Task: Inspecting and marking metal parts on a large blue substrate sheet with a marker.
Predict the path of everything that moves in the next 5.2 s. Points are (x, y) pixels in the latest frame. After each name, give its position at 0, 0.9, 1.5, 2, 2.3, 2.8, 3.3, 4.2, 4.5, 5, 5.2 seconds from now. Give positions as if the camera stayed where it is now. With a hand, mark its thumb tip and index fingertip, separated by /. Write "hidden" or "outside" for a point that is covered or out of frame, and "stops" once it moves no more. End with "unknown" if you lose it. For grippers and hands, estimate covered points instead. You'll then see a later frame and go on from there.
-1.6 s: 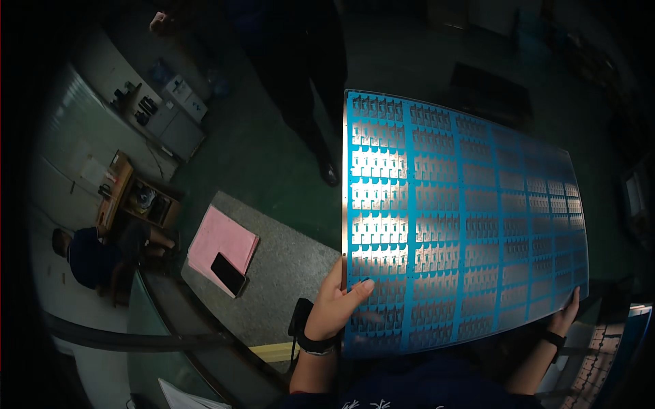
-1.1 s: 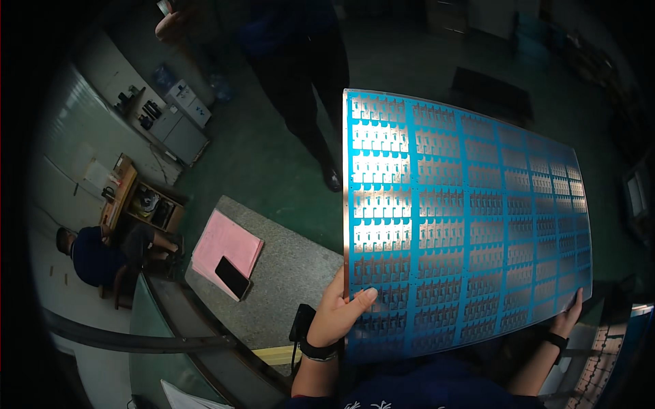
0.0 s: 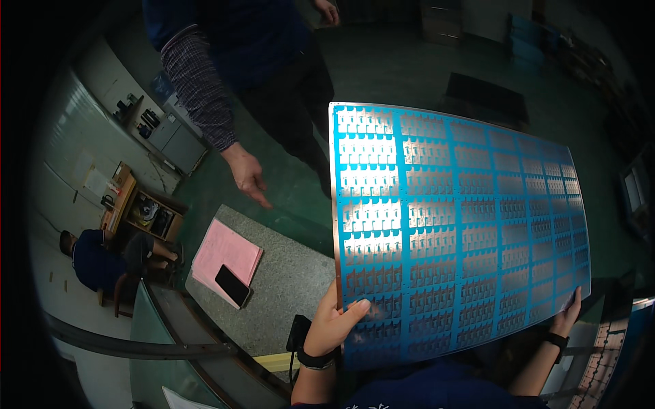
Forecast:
blue and copper patterned sheet: (471, 235) (463, 237) (461, 236) (462, 233) (463, 231) (457, 228) (410, 250) (398, 253) (397, 247) stops
small white marker: hidden hidden hidden hidden hidden hidden hidden (318, 308) (303, 309) (335, 266) (347, 213)
left hand: (367, 305)/(363, 271) (362, 310)/(355, 281) (358, 313)/(354, 286) (355, 315)/(351, 290) (355, 317)/(350, 290) (349, 317)/(345, 288) (317, 322)/(316, 300) (322, 326)/(316, 307) (324, 326)/(315, 309) stops

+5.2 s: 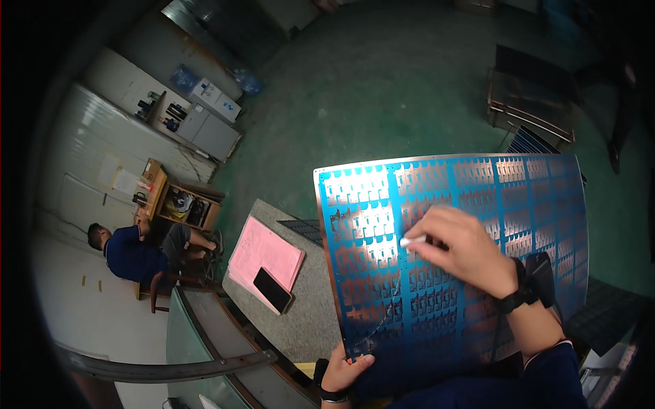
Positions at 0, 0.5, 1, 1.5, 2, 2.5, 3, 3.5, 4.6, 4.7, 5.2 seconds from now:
blue and copper patterned sheet: (463, 266) (471, 268) (471, 263) (474, 259) (520, 238) (535, 230) (514, 198) (532, 223) (538, 235) (538, 231) (535, 237)
small white marker: (409, 241) (553, 129) hidden hidden hidden hidden hidden hidden hidden hidden hidden
left hand: (371, 354)/(367, 335) (375, 353)/(369, 329) (371, 353)/(361, 327) (368, 355)/(362, 323) (355, 341)/(370, 298) (367, 381)/(384, 331) unknown
right hand: (414, 247)/(420, 239) (561, 134)/(551, 129) (604, 226)/(606, 214) (593, 224)/(587, 221) (637, 205)/(633, 196) (640, 216)/(637, 207) (637, 217)/(634, 208) (638, 216)/(635, 205) (642, 183)/(637, 173) (641, 182)/(636, 173) (638, 187)/(634, 179)

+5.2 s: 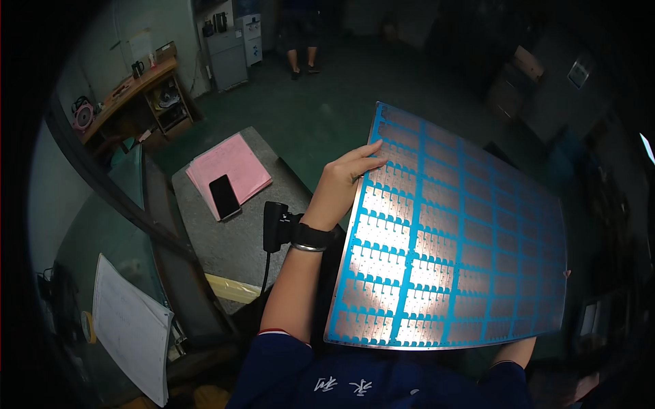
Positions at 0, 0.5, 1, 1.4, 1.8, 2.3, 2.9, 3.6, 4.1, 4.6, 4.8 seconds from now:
blue and copper patterned sheet: (458, 240) (449, 244) (419, 238) (474, 231) (466, 255) (450, 267) (444, 277) (446, 271) (449, 269) (482, 291) (541, 309)
left hand: (380, 176)/(386, 157) (373, 182)/(378, 165) (353, 170)/(356, 165) (351, 179)/(356, 187) (358, 179)/(364, 178) (338, 153)/(335, 156) (339, 151)/(333, 154) (331, 155)/(326, 154) (333, 156)/(330, 157) (360, 161)/(363, 159) (358, 156)/(361, 149)
right hand: (553, 264)/(551, 259) (549, 266)/(546, 261) (568, 264)/(565, 258) (574, 284)/(570, 285) (565, 304)/(562, 305) (555, 307)/(548, 304) (556, 309)/(548, 304) (558, 310)/(550, 303) (559, 312)/(551, 304) (575, 343)/(570, 333) (586, 394)/(582, 381)

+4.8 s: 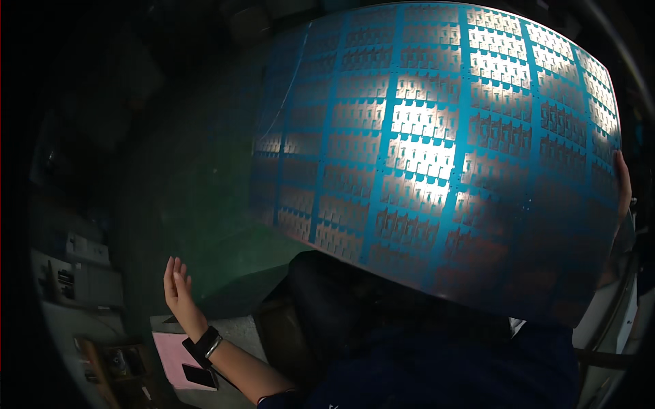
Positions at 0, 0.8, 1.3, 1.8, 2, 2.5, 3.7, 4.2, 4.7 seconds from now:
blue and copper patterned sheet: (450, 153) (473, 182) (460, 195) (459, 204) (459, 204) hidden hidden hidden hidden
blue and copper patterned sheet: hidden (240, 286) (235, 288) (197, 254) (189, 237) (267, 201) (332, 187) stops
left hand: (176, 271)/(174, 258) (204, 315)/(208, 315) (220, 312)/(220, 310) (211, 337)/(204, 325) (205, 335)/(195, 318) (234, 312)/(229, 285) (246, 280)/(236, 255) (251, 276)/(240, 252) (252, 272)/(242, 250)
right hand: (610, 155)/(590, 145) (516, 149)/(514, 154) (507, 174)/(508, 179) (531, 183)/(532, 183) (512, 156)/(510, 150) (450, 146)/(426, 145) (454, 165)/(449, 169) stops

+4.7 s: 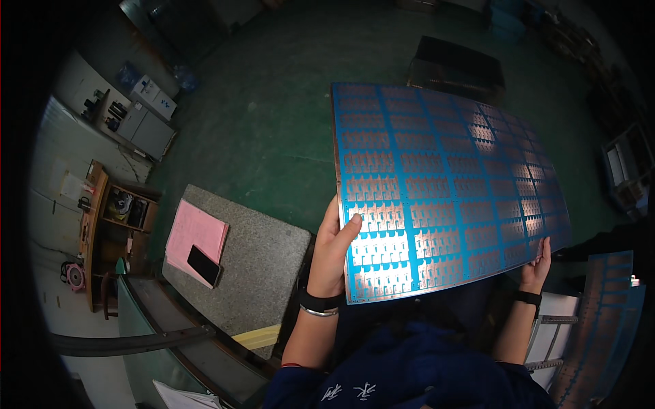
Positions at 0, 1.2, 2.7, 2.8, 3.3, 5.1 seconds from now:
blue and copper patterned sheet: (455, 187) (467, 177) (471, 177) (471, 177) (479, 175) (461, 178)
left hand: (360, 217)/(358, 188) (366, 253)/(352, 205) (362, 268)/(354, 221) (362, 267)/(353, 222) (361, 266)/(350, 219) (362, 265)/(345, 214)

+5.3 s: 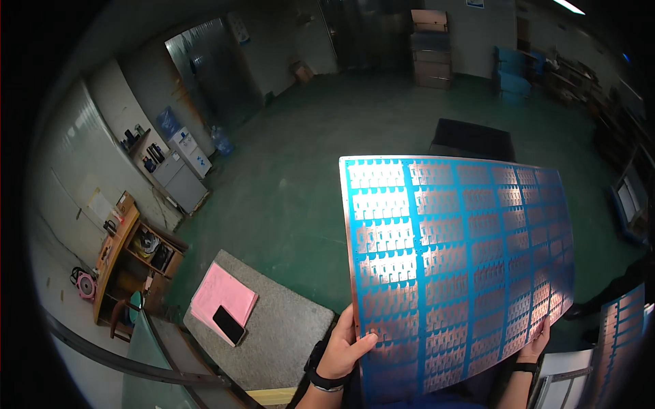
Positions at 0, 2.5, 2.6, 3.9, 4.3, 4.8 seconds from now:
blue and copper patterned sheet: (469, 264) (447, 273) (449, 272) (459, 270) (465, 275) (475, 277)
left hand: (375, 336)/(367, 297) (253, 307)/(255, 300) (253, 307)/(256, 300) (249, 307)/(253, 304) (249, 303)/(254, 309) (261, 309)/(266, 310)
right hand: (548, 316)/(541, 306) (557, 349)/(558, 333) (557, 349)/(558, 332) (559, 352)/(559, 330) (565, 347)/(562, 323) (576, 328)/(570, 312)

